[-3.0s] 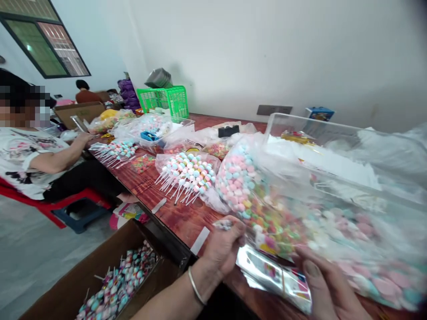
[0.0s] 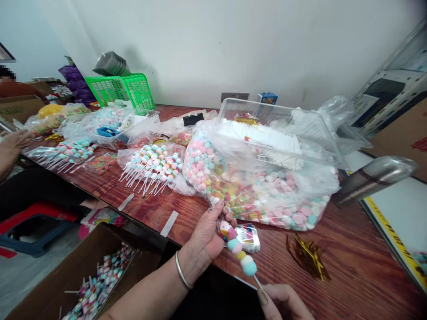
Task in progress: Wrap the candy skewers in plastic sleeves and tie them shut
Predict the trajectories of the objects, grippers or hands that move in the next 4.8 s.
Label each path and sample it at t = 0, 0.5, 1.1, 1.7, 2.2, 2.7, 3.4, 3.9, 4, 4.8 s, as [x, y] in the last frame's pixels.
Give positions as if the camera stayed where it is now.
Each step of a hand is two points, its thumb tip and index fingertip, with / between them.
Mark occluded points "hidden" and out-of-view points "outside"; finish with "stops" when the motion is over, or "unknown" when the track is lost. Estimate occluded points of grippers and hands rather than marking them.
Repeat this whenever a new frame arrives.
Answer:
clear printed plastic sleeve: [222, 222] [222, 220] [226, 222] [238, 229] [241, 235] [245, 237] [240, 229] [259, 230] [263, 226] [247, 214]
pastel marshmallow skewer: hidden hidden [239, 242] [243, 238] [243, 241] [247, 240] [240, 228] [259, 230] [263, 228] [247, 217]
left hand: [223, 200]/[222, 205] [224, 200]/[226, 203] [230, 202]/[230, 209] [243, 212]/[244, 220] [245, 211]/[243, 219] [247, 215]/[246, 220] [261, 232]/[265, 235] [269, 249]/[271, 250] [270, 247]/[271, 253] [259, 236]/[255, 236]

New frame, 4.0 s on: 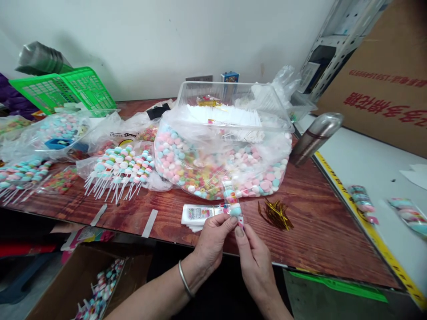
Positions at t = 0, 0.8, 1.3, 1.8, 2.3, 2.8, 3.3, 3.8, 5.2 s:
clear printed plastic sleeve: [232, 201] [216, 194] [226, 195] [215, 194] [253, 221] [252, 213] [244, 198] [248, 202] hidden
pastel marshmallow skewer: [233, 203] [217, 197] [224, 197] [214, 195] [249, 222] [248, 215] [242, 202] [245, 204] hidden
gold twist tie: hidden hidden hidden [266, 236] [250, 226] [237, 227] [236, 218] [235, 217] hidden
left hand: [239, 218]/[241, 222] [228, 211]/[227, 212] [218, 207]/[218, 209] [210, 204]/[210, 204] [229, 224]/[234, 229] [230, 223]/[237, 218] [241, 213]/[238, 215] [232, 217]/[240, 220] unknown
right hand: [236, 228]/[231, 233] [268, 223]/[263, 220] [276, 218]/[271, 221] [273, 236]/[270, 234] [258, 223]/[259, 235] [238, 228]/[238, 238] [239, 217]/[239, 218] [239, 220]/[236, 220] [222, 209]/[221, 208]

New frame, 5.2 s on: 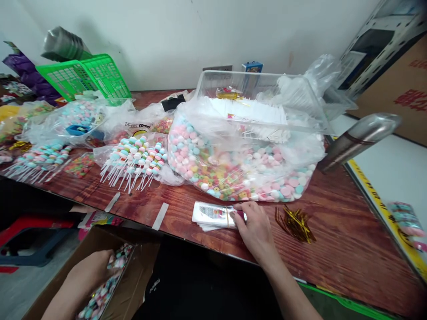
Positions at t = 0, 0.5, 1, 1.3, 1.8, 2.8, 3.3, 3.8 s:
clear printed plastic sleeve: [218, 214] [231, 216] [263, 215] [258, 219] [250, 220] [244, 217] [196, 209] [112, 203]
right hand: [236, 211]/[235, 209] [245, 214]/[240, 212] [287, 230]/[284, 227] [277, 229]/[287, 212] [268, 233]/[264, 243] [261, 230]/[253, 223] [209, 201]/[207, 203] [140, 168]/[145, 167]

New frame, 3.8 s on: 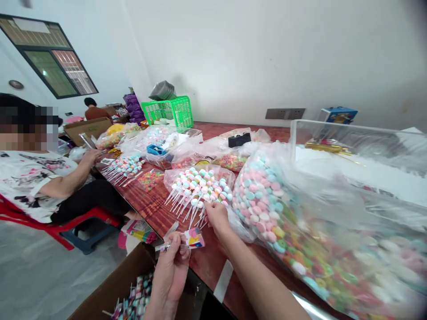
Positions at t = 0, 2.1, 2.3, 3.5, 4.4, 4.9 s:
clear printed plastic sleeve: [181, 242] outside outside outside outside outside
left hand: [179, 235]/[177, 240] outside outside outside outside outside

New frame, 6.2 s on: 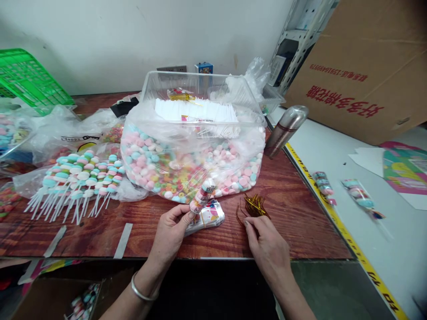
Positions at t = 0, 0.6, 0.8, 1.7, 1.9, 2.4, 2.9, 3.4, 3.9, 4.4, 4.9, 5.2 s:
clear printed plastic sleeve: [202, 197] [204, 199] [225, 208] [221, 197] [224, 199] [225, 200] [221, 197] [225, 219] [165, 317] hidden hidden hidden
pastel marshmallow skewer: [199, 201] [201, 202] [221, 209] [218, 201] [221, 203] [221, 203] [219, 201] [220, 222] [165, 317] hidden hidden hidden
gold twist tie: [239, 214] [242, 213] [229, 223] [212, 219] [213, 221] [212, 220] [212, 218] hidden hidden hidden hidden hidden
clear printed plastic sleeve: hidden hidden hidden hidden hidden hidden hidden hidden [189, 220] [189, 220] [212, 203] [207, 215]
left hand: [195, 212]/[196, 211] [196, 212]/[199, 212] [201, 214]/[210, 214] [213, 211]/[214, 213] [215, 214]/[216, 214] [209, 215]/[215, 218] [214, 215]/[222, 218] [187, 222]/[221, 239] [172, 315]/outside [126, 285]/[125, 288] [206, 232]/[201, 200] [216, 242]/[218, 217]
right hand: [248, 220]/[244, 221] [251, 217]/[248, 220] [233, 224]/[230, 226] [217, 216]/[218, 210] [220, 215]/[218, 213] [217, 220]/[214, 223] [216, 217]/[214, 218] [224, 229]/[221, 226] [186, 244]/[185, 253] [207, 209]/[207, 211] [232, 212]/[224, 205] [231, 222]/[228, 217]

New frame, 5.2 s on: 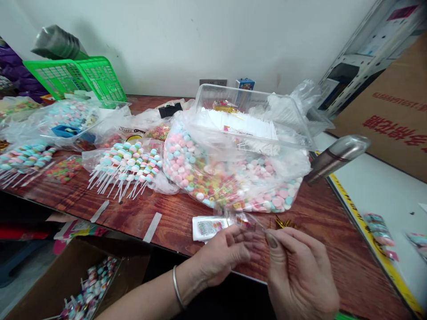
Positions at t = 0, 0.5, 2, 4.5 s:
clear printed plastic sleeve: [248, 225] [243, 229] [163, 207] [218, 218]
left hand: [254, 254]/[254, 231] [237, 227]/[234, 221] [159, 201]/[160, 208] [225, 204]/[223, 211]
right hand: [273, 240]/[270, 233] [255, 237]/[252, 233] [190, 204]/[188, 202] [251, 287]/[250, 300]

